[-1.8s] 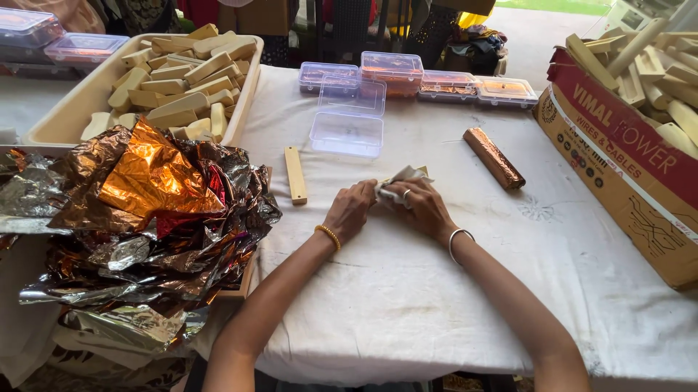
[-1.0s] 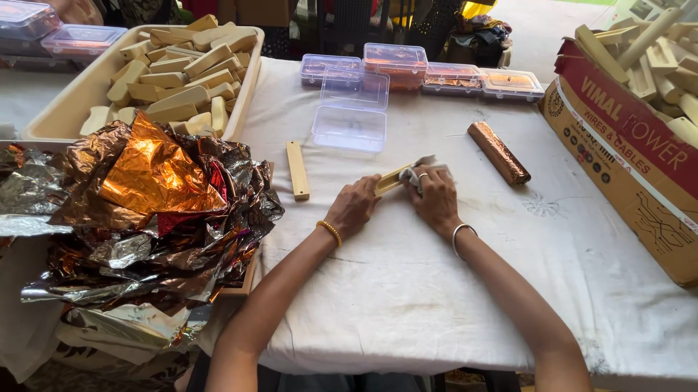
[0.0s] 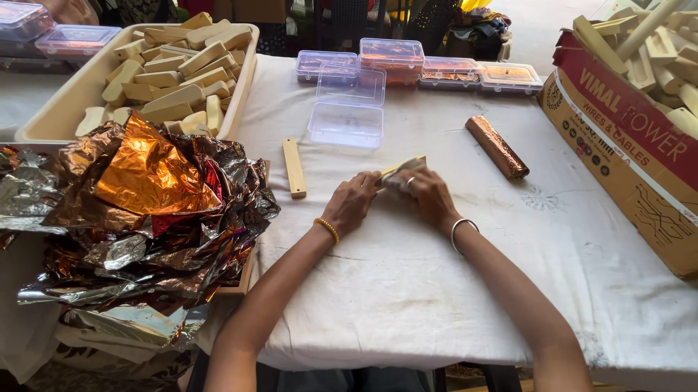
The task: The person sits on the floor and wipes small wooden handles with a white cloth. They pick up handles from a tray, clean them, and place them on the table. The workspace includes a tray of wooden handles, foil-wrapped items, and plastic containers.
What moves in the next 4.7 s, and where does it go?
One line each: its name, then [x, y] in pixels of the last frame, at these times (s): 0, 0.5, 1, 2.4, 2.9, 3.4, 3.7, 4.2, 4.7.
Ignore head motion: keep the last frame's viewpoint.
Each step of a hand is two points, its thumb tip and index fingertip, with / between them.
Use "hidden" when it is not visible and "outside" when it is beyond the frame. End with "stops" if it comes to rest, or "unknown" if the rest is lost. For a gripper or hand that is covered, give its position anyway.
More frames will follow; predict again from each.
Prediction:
pale wooden handle: [397, 171] [395, 174] [392, 173] [389, 175] [397, 178] [396, 178] [396, 179] [407, 179] [410, 181]
white cloth: [404, 176] [400, 176] [407, 176] [406, 161] [422, 172] [383, 175] [417, 173] [382, 182] [389, 188]
right hand: [396, 196]/[389, 179] [398, 199]/[387, 183] [402, 184]/[404, 174] [407, 180]/[398, 163] [417, 182]/[413, 162] [387, 185]/[385, 167] [414, 183]/[410, 168] [388, 196]/[379, 170] [393, 188]/[388, 171]

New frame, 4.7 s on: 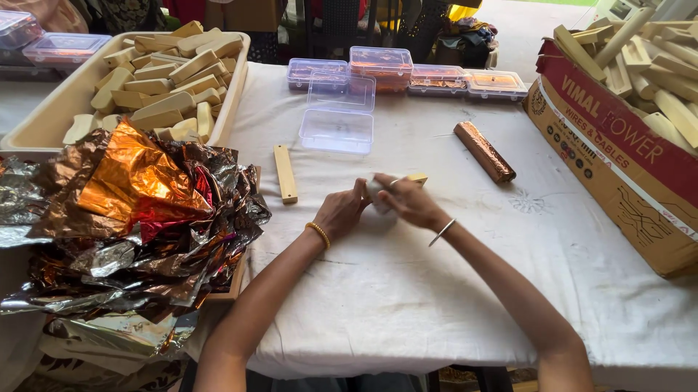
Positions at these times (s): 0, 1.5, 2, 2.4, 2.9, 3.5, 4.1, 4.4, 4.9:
white cloth: [378, 194] [397, 187] [381, 183] [417, 173] [405, 179] [388, 194] [417, 166] [390, 193] [430, 172]
left hand: [370, 199]/[360, 185] [373, 201]/[361, 191] [372, 205]/[363, 197] [372, 205]/[360, 198] [371, 204]/[363, 198] [368, 204]/[363, 197] [378, 204]/[374, 195] [382, 215]/[372, 195] [379, 209]/[370, 185]
right hand: [382, 194]/[378, 177] [389, 205]/[405, 169] [385, 197]/[373, 185] [418, 183]/[416, 173] [411, 177]/[413, 173] [381, 198]/[379, 184] [418, 173]/[420, 156] [395, 203]/[392, 189] [435, 179]/[434, 170]

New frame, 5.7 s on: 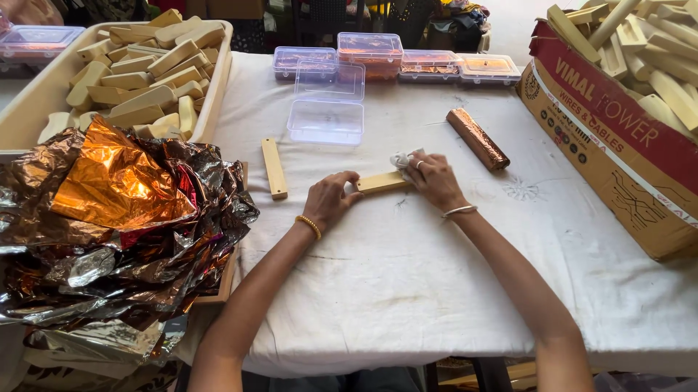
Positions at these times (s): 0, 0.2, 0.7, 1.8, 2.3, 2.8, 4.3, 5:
white cloth: [407, 162] [403, 172] [383, 174] [393, 173] [385, 172] [400, 160] [377, 181] [383, 177]
left hand: [361, 197]/[356, 175] [360, 194]/[358, 176] [364, 195]/[355, 183] [373, 202]/[367, 188] [370, 196]/[365, 167] [365, 194]/[366, 174] [356, 192]/[355, 168] [358, 192]/[356, 165]
right hand: [404, 171]/[405, 162] [374, 193]/[382, 165] [385, 191]/[369, 179] [387, 184]/[381, 159] [384, 189]/[367, 176] [404, 176]/[405, 164] [374, 200]/[359, 174] [393, 185]/[370, 175]

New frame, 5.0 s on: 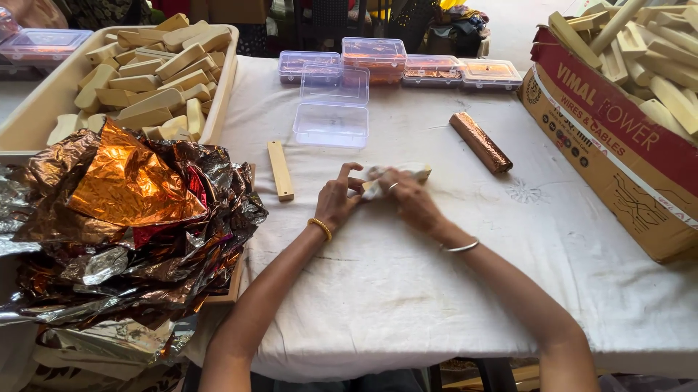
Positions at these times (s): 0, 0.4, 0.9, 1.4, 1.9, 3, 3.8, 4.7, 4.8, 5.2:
white cloth: [387, 180] [395, 174] [408, 164] [381, 183] [388, 176] [380, 176] [403, 163] [405, 176] [403, 180] [401, 187]
left hand: [362, 195]/[360, 168] [365, 197]/[358, 166] [369, 200]/[361, 170] [367, 199]/[358, 166] [363, 198]/[359, 168] [362, 197]/[360, 167] [376, 190]/[367, 179] [380, 194]/[370, 183] stops
right hand: [397, 188]/[374, 178] [396, 180]/[386, 170] [397, 175]/[393, 166] [388, 191]/[377, 176] [375, 205]/[362, 175] [376, 197]/[359, 177] [411, 171]/[412, 156] [418, 166]/[413, 159] [420, 164]/[412, 163] [412, 166]/[408, 167]

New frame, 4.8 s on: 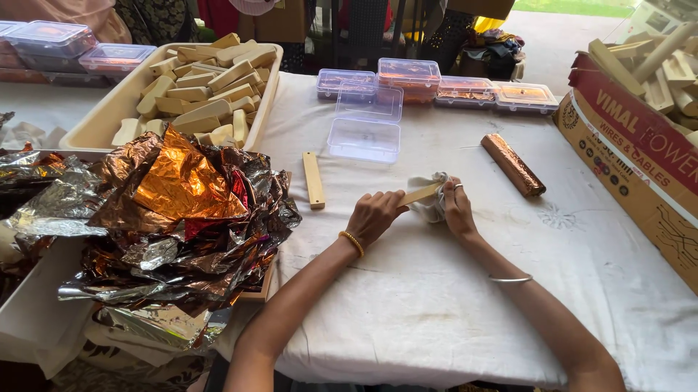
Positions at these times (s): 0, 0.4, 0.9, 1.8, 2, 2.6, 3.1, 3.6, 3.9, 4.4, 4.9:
pale wooden handle: [417, 196] [412, 201] [416, 197] [421, 206] [396, 176] [377, 168] [367, 165] [367, 167] [371, 166] [372, 169] [384, 171]
white cloth: [431, 195] [429, 201] [427, 198] [431, 203] [438, 184] [429, 187] [433, 206] [422, 220] [427, 209] [427, 214] [433, 195]
left hand: [408, 209]/[399, 194] [406, 211]/[397, 198] [408, 210]/[400, 194] [406, 213]/[406, 203] [394, 191]/[386, 182] [377, 179]/[366, 175] [369, 175]/[359, 173] [369, 176]/[359, 175] [371, 176]/[361, 175] [373, 178]/[363, 176] [382, 183]/[373, 178]
right hand: [450, 180]/[440, 179] [441, 182]/[437, 182] [443, 180]/[433, 180] [449, 177]/[431, 194] [460, 174]/[439, 180] [436, 190]/[449, 180] [437, 173]/[433, 173] [426, 220]/[418, 200] [445, 192]/[448, 188] [433, 198]/[436, 180] [439, 180]/[448, 181]

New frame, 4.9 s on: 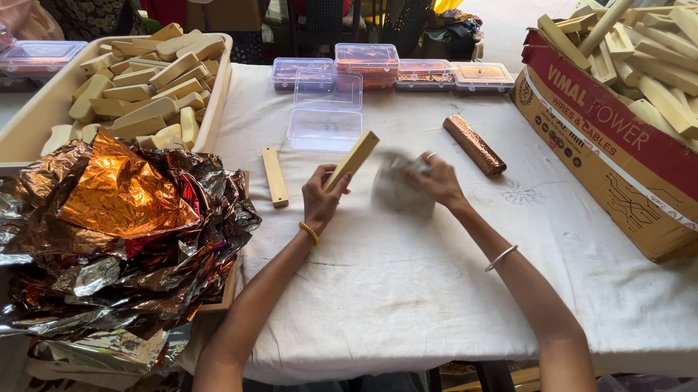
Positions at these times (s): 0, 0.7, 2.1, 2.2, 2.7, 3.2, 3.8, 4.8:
pale wooden handle: [350, 162] [366, 204] [379, 193] [379, 191] [380, 190] [368, 195] [347, 196] [348, 199]
white cloth: [401, 183] [380, 201] [399, 183] [398, 177] [399, 175] [373, 188] [363, 170] [379, 182]
left hand: [348, 174]/[340, 169] [373, 211]/[372, 197] [378, 205]/[372, 188] [375, 198]/[371, 186] [378, 200]/[370, 186] [362, 200]/[365, 201] [329, 178]/[351, 192] [344, 174]/[359, 193]
right hand: [406, 167]/[416, 167] [379, 216]/[385, 191] [406, 168]/[396, 172] [407, 171]/[398, 172] [408, 169]/[399, 170] [384, 199]/[376, 190] [363, 188]/[366, 181] [351, 189]/[364, 186]

